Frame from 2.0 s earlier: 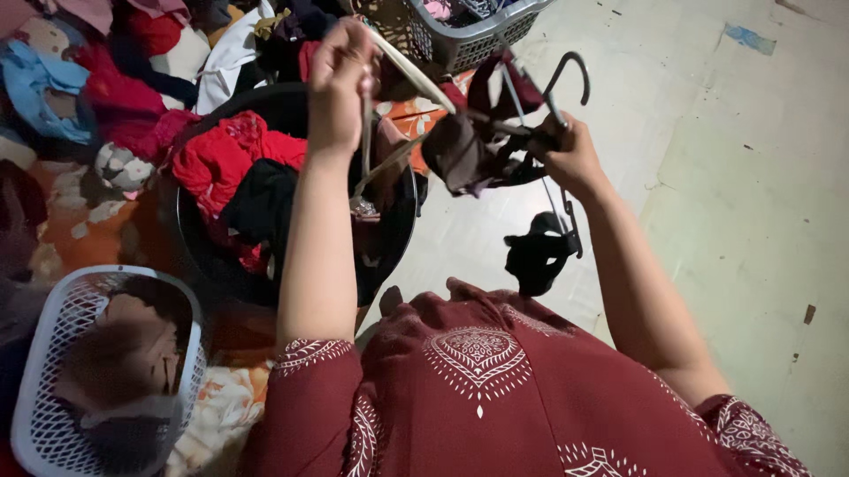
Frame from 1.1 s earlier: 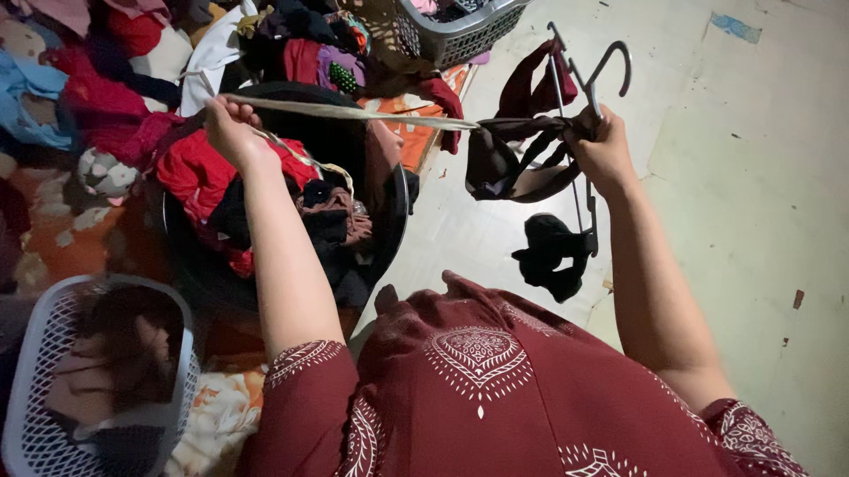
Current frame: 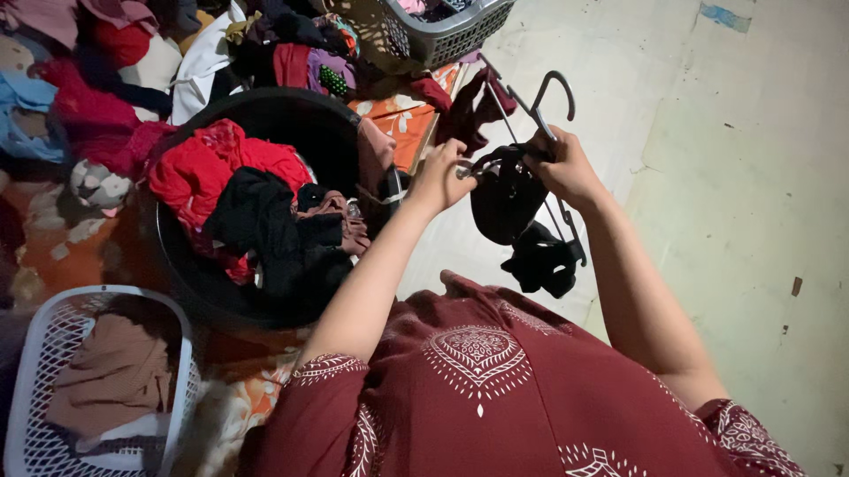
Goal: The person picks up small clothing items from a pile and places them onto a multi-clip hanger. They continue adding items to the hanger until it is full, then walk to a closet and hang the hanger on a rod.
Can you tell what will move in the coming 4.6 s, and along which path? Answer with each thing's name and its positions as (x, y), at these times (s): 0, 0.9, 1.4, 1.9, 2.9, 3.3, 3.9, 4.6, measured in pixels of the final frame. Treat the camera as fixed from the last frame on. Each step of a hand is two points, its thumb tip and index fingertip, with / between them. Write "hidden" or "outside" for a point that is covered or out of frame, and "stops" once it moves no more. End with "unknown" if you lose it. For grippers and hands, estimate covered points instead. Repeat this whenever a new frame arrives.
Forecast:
gray hanger with maroon and black underwear: (541, 148) (534, 164) (545, 157) (531, 144) (557, 145) (524, 166) (530, 173) (526, 203)
dark brown bra: (507, 193) (492, 195) (506, 187) (492, 195) (476, 212) (480, 222) (460, 187) (473, 206)
cream strappy garment: (391, 196) (469, 115) (314, 168) (345, 204) stops
left hand: (471, 176)/(462, 150) (460, 101)/(465, 99) (270, 68)/(243, 58) (486, 181)/(476, 139) (466, 146)/(471, 161) (465, 131)/(497, 162) (470, 143)/(479, 139) (519, 136)/(502, 138)
right hand: (525, 159)/(534, 153) (515, 167)/(525, 164) (523, 166)/(536, 158) (510, 163)/(521, 153) (534, 159)/(542, 148) (517, 194)/(519, 175) (523, 190)/(509, 179) (512, 185)/(506, 181)

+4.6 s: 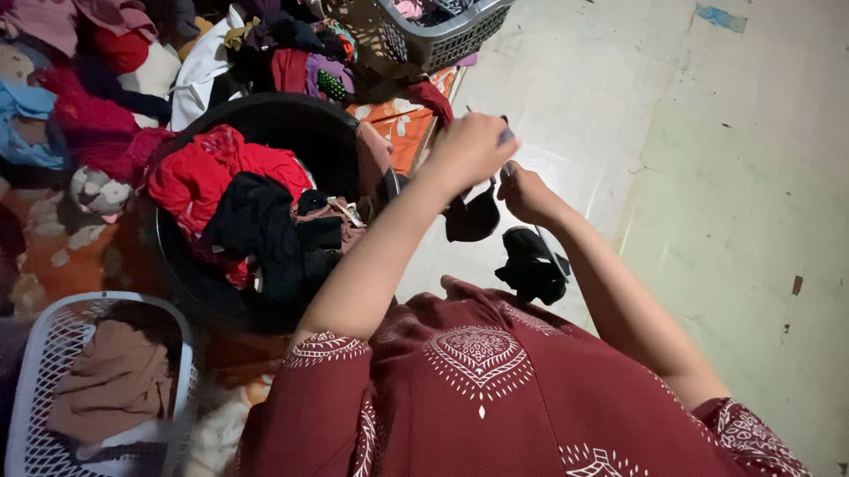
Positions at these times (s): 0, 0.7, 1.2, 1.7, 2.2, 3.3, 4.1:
gray hanger with maroon and black underwear: (524, 205) (528, 152) (566, 142) (618, 119) (598, 65) outside outside
dark brown bra: (471, 209) (492, 152) (515, 147) (584, 120) (565, 66) outside outside
navy blue bra: hidden hidden hidden hidden (466, 22) (466, 22) (472, 5)
left hand: (515, 140)/(499, 142) (467, 189)/(468, 183) (478, 194)/(469, 178) (511, 159)/(501, 134) (487, 76)/(482, 52) (476, 63)/(477, 71) (465, 6)/(451, 8)
right hand: (510, 188)/(504, 183) (531, 154)/(527, 147) (566, 146)/(555, 131) (617, 121)/(609, 107) (594, 73)/(595, 67) (542, 6)/(550, 2) (555, 1)/outside

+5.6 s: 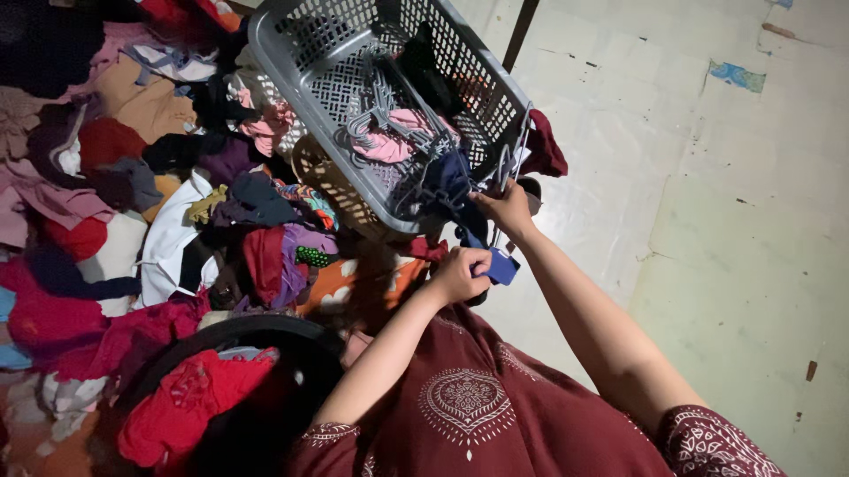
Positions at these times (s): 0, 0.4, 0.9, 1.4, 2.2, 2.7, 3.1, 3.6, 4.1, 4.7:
gray hanger with maroon and black underwear: (511, 172) (520, 181) (542, 228) (610, 299) (700, 425) (705, 443) (696, 459) (651, 456) (624, 444) (610, 414)
dark brown bra: (527, 196) (524, 191) (521, 218) (588, 287) (696, 410) (692, 415) (666, 441) (640, 428) (616, 422) (597, 392)
navy blue bra: (462, 205) (480, 239) (517, 276) (557, 326) (604, 405) (621, 425) (625, 436) (578, 450) outside outside
left hand: (483, 276)/(472, 270) (503, 288)/(488, 275) (551, 343)/(536, 329) (572, 372)/(558, 362) (586, 437)/(536, 378) (604, 438)/(625, 422) (627, 437)/(648, 433) (647, 446)/(618, 428) outside outside
right hand: (473, 196)/(487, 195) (479, 223)/(491, 211) (524, 259)/(527, 245) (582, 316)/(593, 309) (665, 414)/(677, 421) (676, 423)/(701, 438) (671, 441)/(689, 446) (608, 457)/(629, 433) (580, 453)/(599, 426) (574, 418)/(589, 407)

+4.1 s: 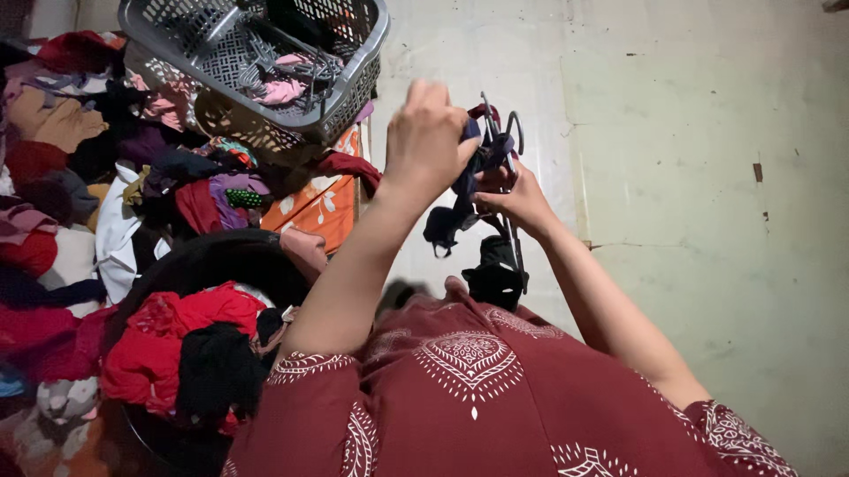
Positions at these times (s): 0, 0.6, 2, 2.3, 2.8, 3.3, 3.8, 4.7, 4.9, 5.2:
gray hanger with maroon and black underwear: (508, 172) (516, 187) (484, 178) (509, 160) (513, 149) (520, 152) (515, 154) (480, 172) (482, 156) (480, 152)
dark brown bra: (494, 156) (498, 174) (470, 163) (476, 162) (487, 161) (500, 159) (475, 155) hidden hidden hidden
navy blue bra: (458, 186) (472, 170) (415, 164) (441, 156) (456, 154) (427, 192) (423, 191) (445, 173) (440, 180) (446, 192)
left hand: (469, 137)/(456, 132) (532, 31)/(537, 45) (398, 64)/(407, 72) (412, 110)/(417, 113) (470, 192)/(472, 179) (443, 142)/(449, 146) (437, 151)/(456, 125) (429, 142)/(453, 119) (421, 146)/(449, 125) (449, 168)/(449, 124)
right hand: (478, 197)/(486, 171) (491, 206)/(500, 191) (457, 204)/(473, 188) (484, 187)/(495, 160) (498, 168)/(500, 137) (502, 178)/(499, 143) (495, 188)/(497, 160) (492, 197)/(471, 163) (501, 184)/(484, 173) (497, 179)/(479, 169)

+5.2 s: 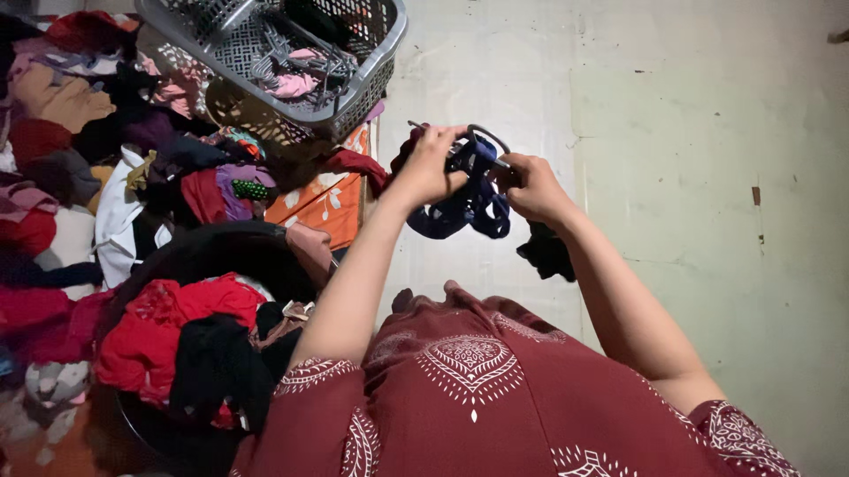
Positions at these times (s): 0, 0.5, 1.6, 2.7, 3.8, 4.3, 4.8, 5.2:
gray hanger with maroon and black underwear: (494, 159) (485, 170) (442, 165) (376, 140) (430, 144) (492, 160) (591, 157) (587, 165)
navy blue bra: (458, 196) (455, 201) (406, 210) (348, 163) (391, 177) (455, 183) (558, 162) (577, 145)
beige padded bra: hidden hidden hidden (288, 157) (275, 139) (352, 117) (497, 194) (553, 221)
left hand: (462, 173)/(465, 129) (477, 187)/(458, 154) (348, 195)/(329, 181) (317, 160)/(318, 163) (259, 128)/(251, 121) (296, 95)/(295, 61) (453, 154)/(480, 136) (551, 161)/(566, 159)
right hand: (509, 187)/(492, 176) (486, 175)/(489, 177) (428, 176)/(446, 164) (375, 144)/(392, 146) (421, 152)/(438, 154) (494, 159)/(506, 167) (568, 178)/(566, 160) (557, 221)/(564, 147)

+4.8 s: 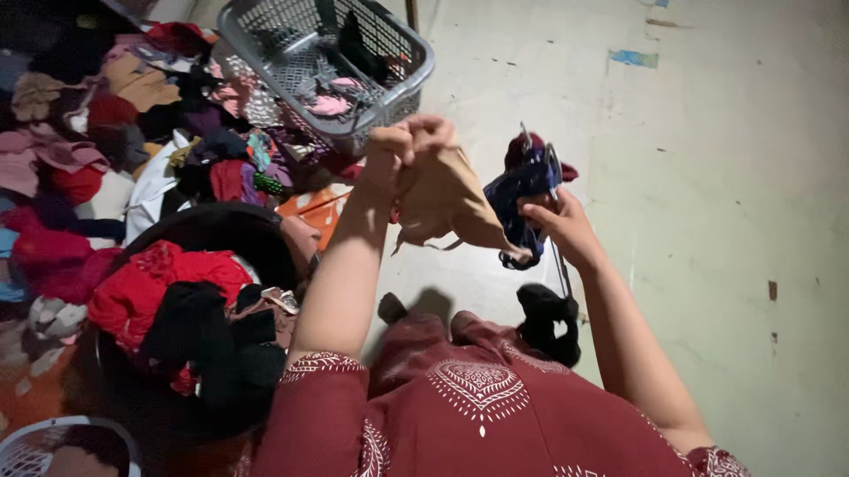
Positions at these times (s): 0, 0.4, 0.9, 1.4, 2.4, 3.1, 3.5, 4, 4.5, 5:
gray hanger with maroon and black underwear: (550, 192) (537, 194) (509, 194) (532, 179) (526, 190) (547, 188) (553, 199) (558, 213) (547, 204) (527, 199)
navy blue bra: (521, 192) (530, 174) (498, 168) (527, 153) (517, 162) (564, 146) (576, 157) (556, 188) (525, 186) (512, 186)
beige padded bra: (444, 199) (484, 227) (457, 217) (468, 195) (464, 207) (501, 187) (505, 186) (485, 173) (409, 194) (421, 204)
left hand: (404, 153)/(430, 143) (482, 171)/(500, 174) (467, 143)/(481, 136) (443, 178)/(441, 161) (435, 156)/(460, 168) (430, 273)/(453, 244) (440, 242)/(442, 242) (441, 152)/(432, 142) (433, 167)/(416, 168) (428, 180)/(431, 175)
right hand: (528, 208)/(530, 193) (503, 239)/(521, 176) (477, 216)/(488, 179) (494, 182)/(517, 174) (507, 189)/(512, 182) (544, 157)/(558, 160) (555, 166)/(574, 169) (573, 189)/(566, 189) (548, 195)/(551, 190) (517, 202)/(521, 198)

